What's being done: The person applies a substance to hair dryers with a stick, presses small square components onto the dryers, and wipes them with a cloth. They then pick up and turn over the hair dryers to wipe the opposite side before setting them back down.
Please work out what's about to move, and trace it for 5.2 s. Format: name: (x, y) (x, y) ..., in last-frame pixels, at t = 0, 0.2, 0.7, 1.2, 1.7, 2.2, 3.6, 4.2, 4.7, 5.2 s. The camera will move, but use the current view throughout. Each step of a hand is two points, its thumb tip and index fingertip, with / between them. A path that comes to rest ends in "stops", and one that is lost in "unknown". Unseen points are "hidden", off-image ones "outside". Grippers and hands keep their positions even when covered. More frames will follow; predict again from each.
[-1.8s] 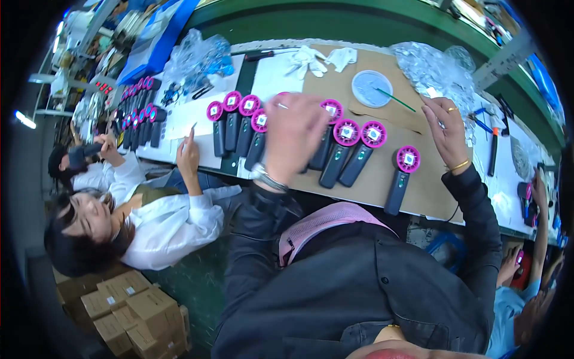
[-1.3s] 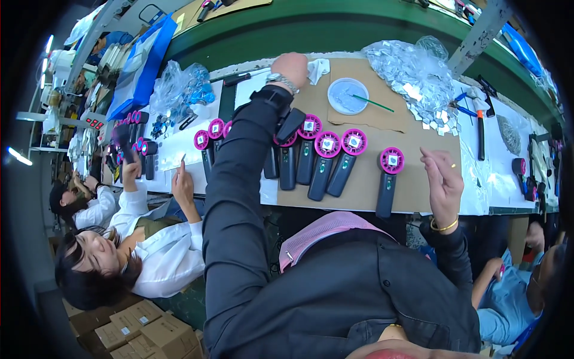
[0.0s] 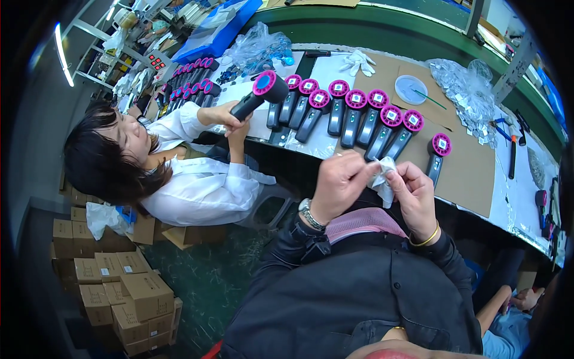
small white wiping cloth: (384, 178) (381, 185) (389, 183) (380, 181) (392, 179) (401, 177) (466, 154) stops
black and pink hair dryer with blue center: (260, 93) (260, 93) (254, 101) (268, 103) (232, 150) (127, 215) (469, 177) (468, 190) (478, 178) (476, 179)
left hand: (373, 170)/(362, 174) (309, 141)/(288, 134) (258, 115)/(218, 89) (253, 116)/(270, 104) (187, 199)/(219, 88) (160, 292)/(115, 104) (445, 202)/(422, 109) (434, 154)/(430, 121) (438, 157)/(425, 115) (449, 194)/(435, 120)
right hand: (389, 174)/(387, 178) (383, 182)/(386, 189) (382, 188)/(400, 188) (382, 189)/(390, 184) (391, 189)/(399, 182) (401, 189)/(410, 184) (485, 174)/(475, 150) (495, 180)/(485, 151) (480, 191)/(462, 159) (434, 183)/(437, 159)

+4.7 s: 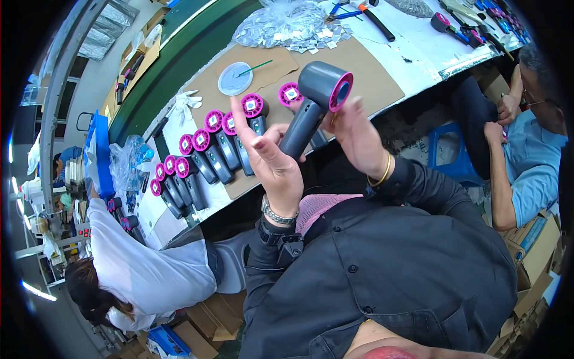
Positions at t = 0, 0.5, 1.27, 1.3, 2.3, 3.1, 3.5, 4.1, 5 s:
small white wiping cloth: (317, 77) (317, 77) (317, 77) (317, 77) (317, 77) (317, 77) (317, 77) (322, 70) (363, 92)
black and pink hair dryer with blue center: (314, 103) (316, 104) (392, 31) (394, 26) (388, 6) (478, 66) stops
left hand: (252, 140)/(236, 102) (294, 159)/(240, 100) (225, 173)/(197, 131) (222, 174)/(195, 134) (198, 181)/(182, 161) (219, 171)/(211, 139) (236, 163)/(235, 145) (284, 120)/(280, 106) (339, 92)/(342, 79)
right hand: (353, 95)/(314, 87) (302, 142)/(292, 115) (388, 34)/(383, 32) (390, 30)/(391, 28) (386, 16)/(408, 1) (401, 42)/(357, 41) (333, 85)/(329, 81) (331, 66)/(332, 64) (357, 95)/(355, 93)

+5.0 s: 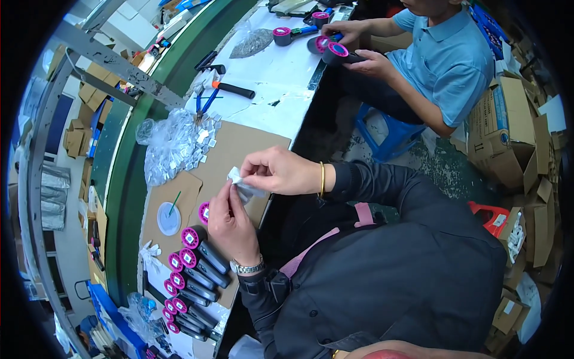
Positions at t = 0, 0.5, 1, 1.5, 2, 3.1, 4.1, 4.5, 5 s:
small white wiping cloth: (244, 185) (248, 173) (254, 183) (254, 190) (248, 206) (250, 225) (242, 238) (233, 237) (215, 214)
left hand: (234, 190)/(229, 179) (248, 190)/(241, 176) (249, 193)/(244, 181) (244, 198)/(242, 187) (236, 207)/(235, 200) (241, 218)/(236, 209) (234, 229)/(220, 217) (229, 237)/(216, 228) (180, 288)/(168, 268)
right hand: (247, 184)/(246, 181) (251, 185)/(245, 184) (252, 188)/(247, 192) (252, 193)/(248, 200) (246, 203)/(242, 209) (247, 213)/(246, 215) (247, 221)/(235, 222) (241, 223)/(230, 222) (220, 199)/(214, 196)

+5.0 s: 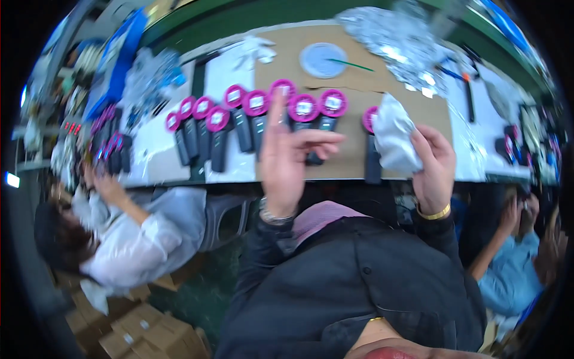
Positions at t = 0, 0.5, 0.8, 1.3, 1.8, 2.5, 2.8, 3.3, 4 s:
small white wiping cloth: (395, 136) (362, 158) (358, 156) (357, 146) stops
left hand: (285, 126)/(289, 91) (337, 151)/(326, 105) (342, 164)/(337, 121) (336, 150)/(338, 121) (337, 149)/(339, 127) (342, 151)/(343, 142) stops
right hand: (412, 138)/(409, 128) (367, 170)/(361, 164) (366, 170)/(363, 163) (369, 171)/(370, 165) stops

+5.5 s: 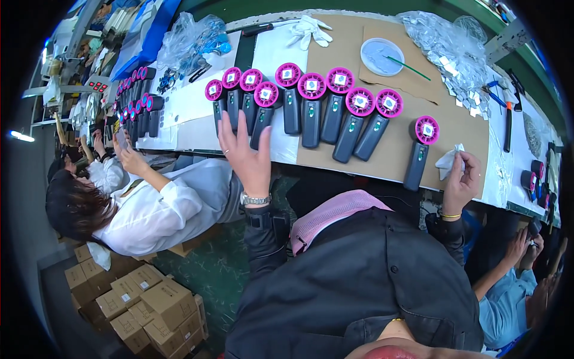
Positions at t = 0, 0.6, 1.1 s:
left hand: (264, 129)/(244, 114) (272, 121)/(243, 98) (285, 128)/(272, 104)

